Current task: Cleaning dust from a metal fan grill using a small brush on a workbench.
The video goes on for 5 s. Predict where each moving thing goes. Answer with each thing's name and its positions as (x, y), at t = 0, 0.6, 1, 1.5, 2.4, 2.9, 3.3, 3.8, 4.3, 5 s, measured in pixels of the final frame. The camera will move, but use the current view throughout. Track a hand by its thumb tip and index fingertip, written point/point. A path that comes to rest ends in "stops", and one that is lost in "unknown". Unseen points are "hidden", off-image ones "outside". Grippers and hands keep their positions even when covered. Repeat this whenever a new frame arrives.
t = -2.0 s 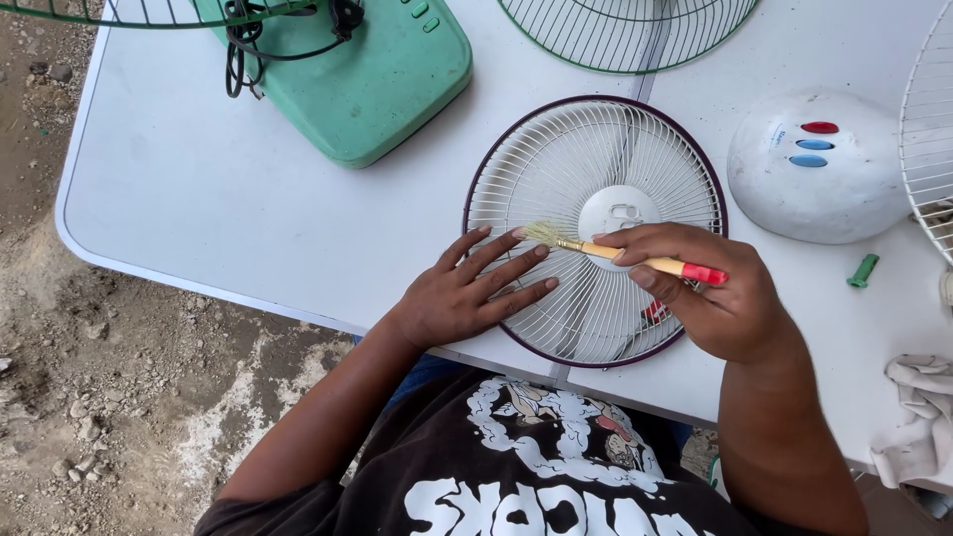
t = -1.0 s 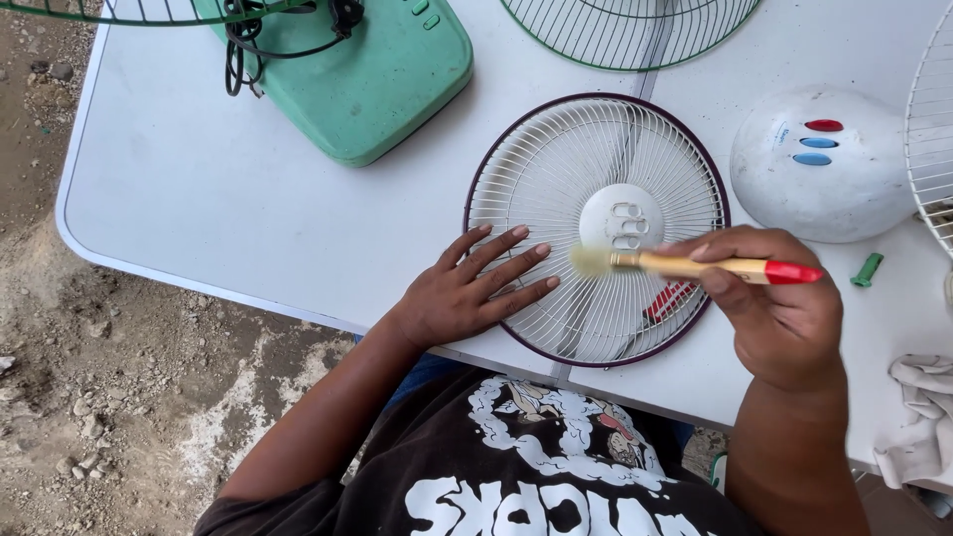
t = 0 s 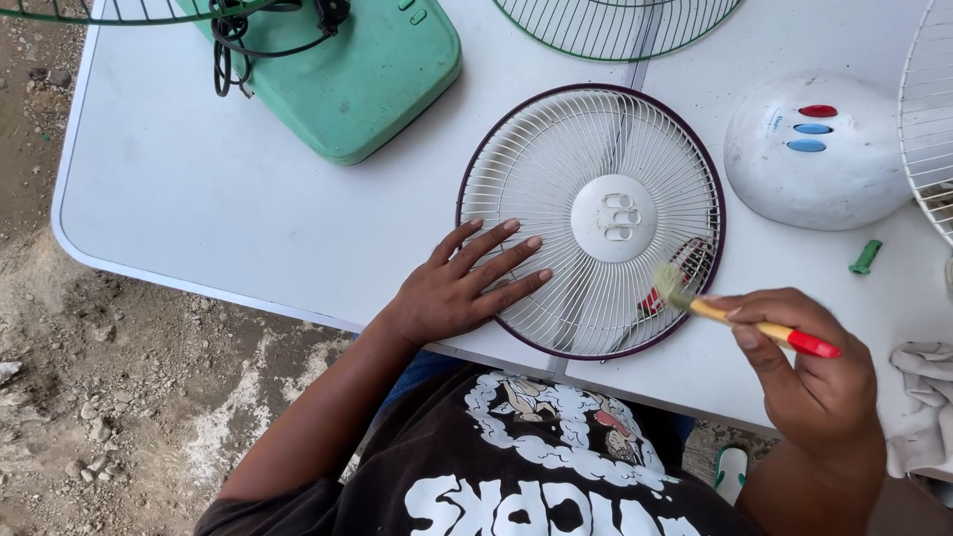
small wooden paintbrush with red tip: (736, 316) (747, 320) (746, 300) (737, 336) (747, 306) (758, 285) (733, 313) (734, 303) (710, 312) (727, 280)
right hand: (745, 328)/(734, 320) (753, 331)/(747, 322) (759, 313)/(757, 302) (748, 341)/(736, 327) (751, 318)/(756, 302) (763, 294)/(769, 286) (743, 317)/(732, 305) (747, 295)/(727, 293) (718, 316)/(714, 294) (716, 279)/(753, 269)

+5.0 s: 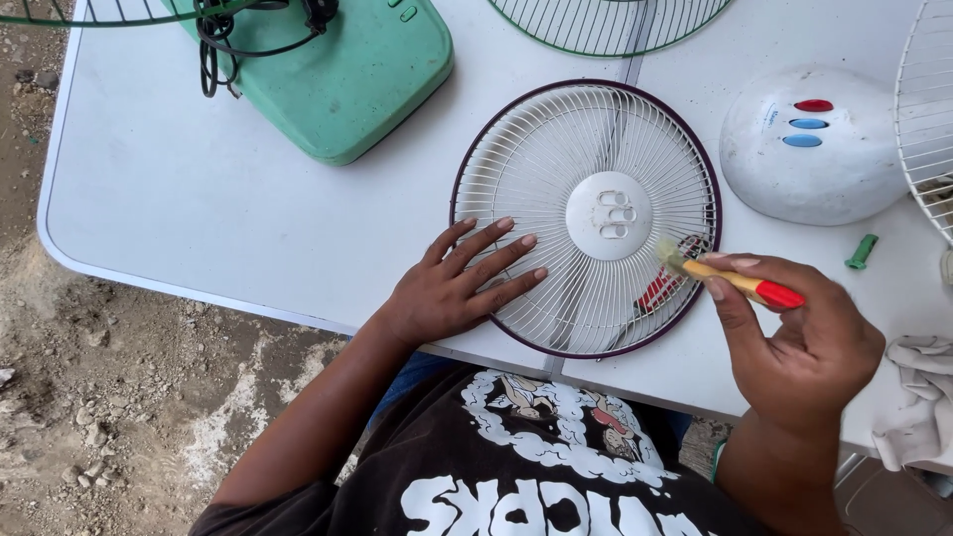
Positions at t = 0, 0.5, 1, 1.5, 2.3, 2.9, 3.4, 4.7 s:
small wooden paintbrush with red tip: (722, 277) (741, 263) (734, 266) (715, 274) (716, 263) (726, 254) (736, 255) (742, 262)
right hand: (711, 276)/(747, 266) (745, 250)/(786, 254) (738, 254)/(778, 253) (713, 269)/(753, 256) (705, 257)/(741, 251) (720, 250)/(753, 243) (744, 250)/(777, 242) (738, 261)/(770, 258)

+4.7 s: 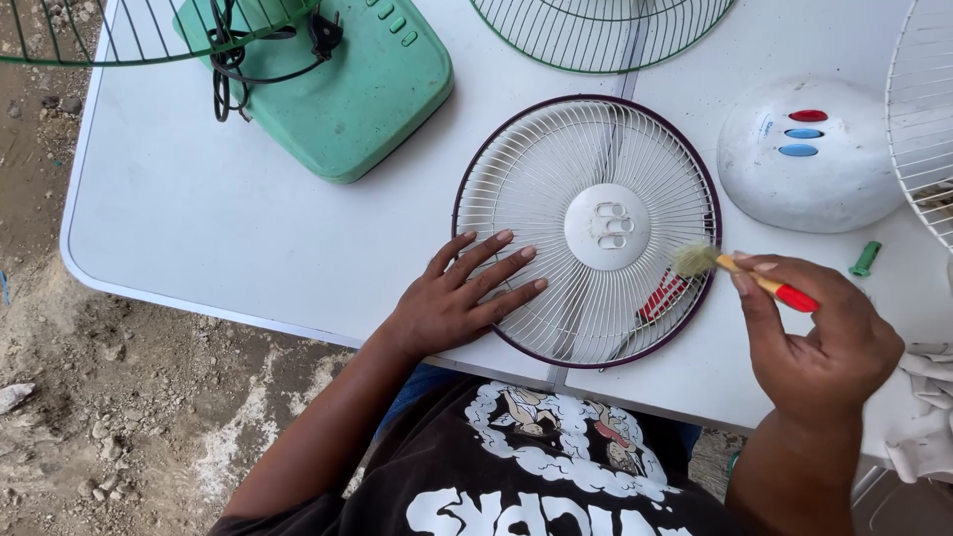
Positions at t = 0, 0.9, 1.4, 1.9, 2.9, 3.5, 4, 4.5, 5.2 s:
small wooden paintbrush with red tip: (740, 271) (725, 350) (761, 266) (724, 346) (718, 333) (715, 317) (743, 292) (743, 286) (748, 261)
right hand: (737, 270)/(767, 266) (743, 340)/(763, 323) (752, 263)/(761, 272) (735, 341)/(760, 324) (720, 326)/(745, 310) (716, 305)/(749, 290) (755, 281)/(786, 280) (753, 276)/(785, 280) (754, 258)/(794, 262)

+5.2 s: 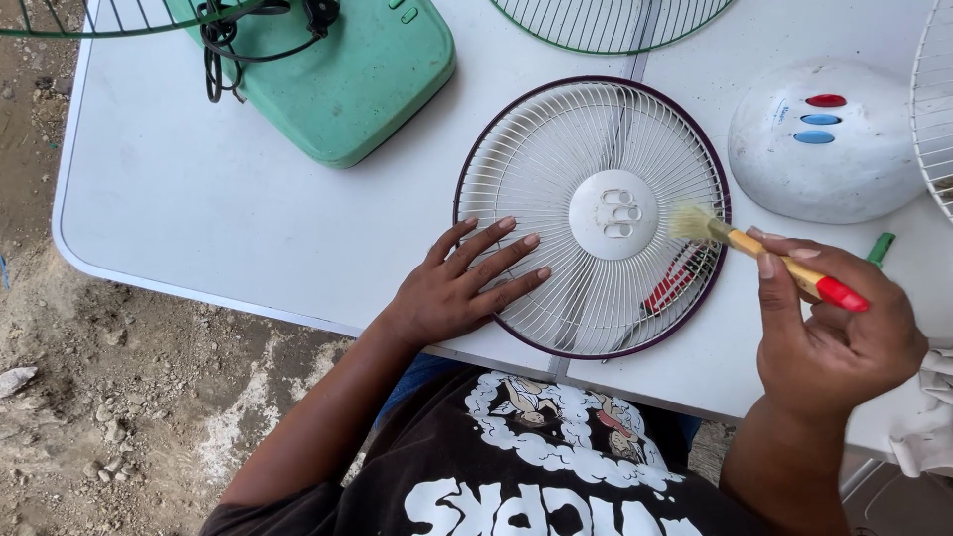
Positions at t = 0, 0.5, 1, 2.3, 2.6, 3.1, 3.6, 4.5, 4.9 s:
small wooden paintbrush with red tip: (759, 252) (737, 263) (706, 273) (620, 205) (605, 178) (552, 129) (527, 168) (595, 148) (552, 229)
right hand: (766, 248)/(808, 253) (756, 262)/(790, 268) (720, 281)/(734, 265) (621, 224)/(629, 211) (610, 192)/(609, 193) (555, 138)/(550, 136) (526, 170)/(529, 161) (600, 162)/(597, 161) (561, 237)/(560, 236)

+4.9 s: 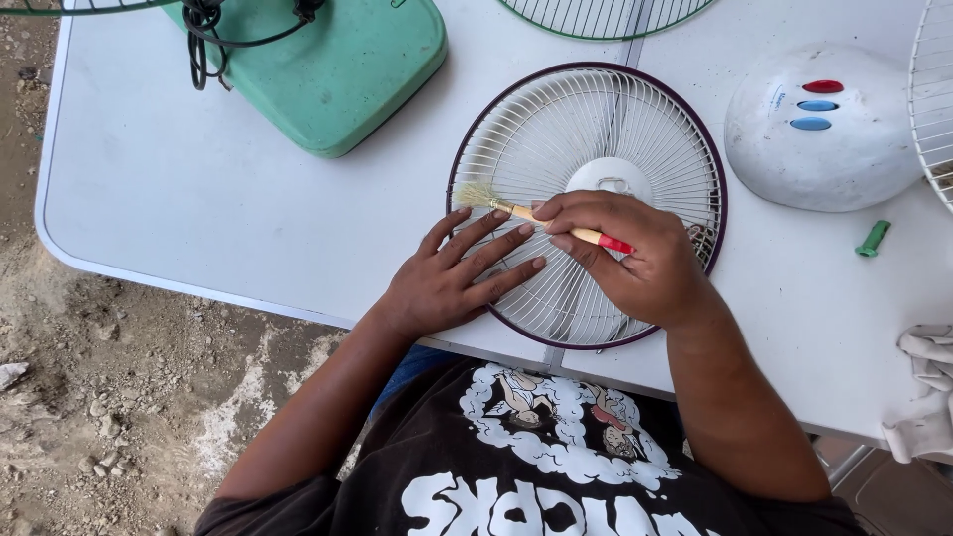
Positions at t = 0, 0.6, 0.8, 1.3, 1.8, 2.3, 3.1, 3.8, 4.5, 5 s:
small wooden paintbrush with red tip: (543, 219) (621, 178) (633, 201) (670, 237) (671, 286) (683, 328) (760, 352) (812, 292) (604, 200) (627, 122)
right hand: (553, 227)/(551, 226) (634, 204)/(627, 204) (646, 227)/(643, 224) (688, 272)/(691, 264) (695, 319)/(695, 309) (721, 352)/(720, 340) (783, 373)/(782, 368) (855, 309)/(868, 308) (617, 214)/(615, 196) (622, 143)/(617, 130)

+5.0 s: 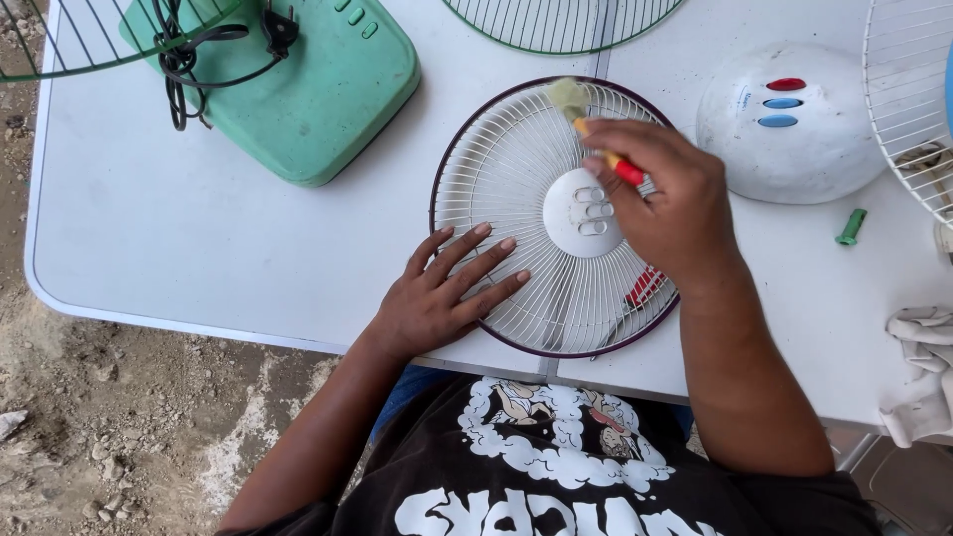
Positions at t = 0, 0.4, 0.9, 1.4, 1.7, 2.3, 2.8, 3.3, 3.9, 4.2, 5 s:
small wooden paintbrush with red tip: (596, 136) (547, 211) (733, 163) (731, 189) (761, 188) (769, 214) (771, 276) (703, 350) (762, 278) (755, 272) (745, 277)
right hand: (592, 156)/(587, 144) (559, 234)/(547, 226) (759, 160)/(763, 151) (743, 157)/(723, 179) (820, 154)/(788, 155) (720, 195)/(710, 191) (728, 257)/(747, 236) (660, 370)/(642, 345) (726, 265)/(731, 248) (723, 259)/(730, 242) (707, 269)/(709, 252)

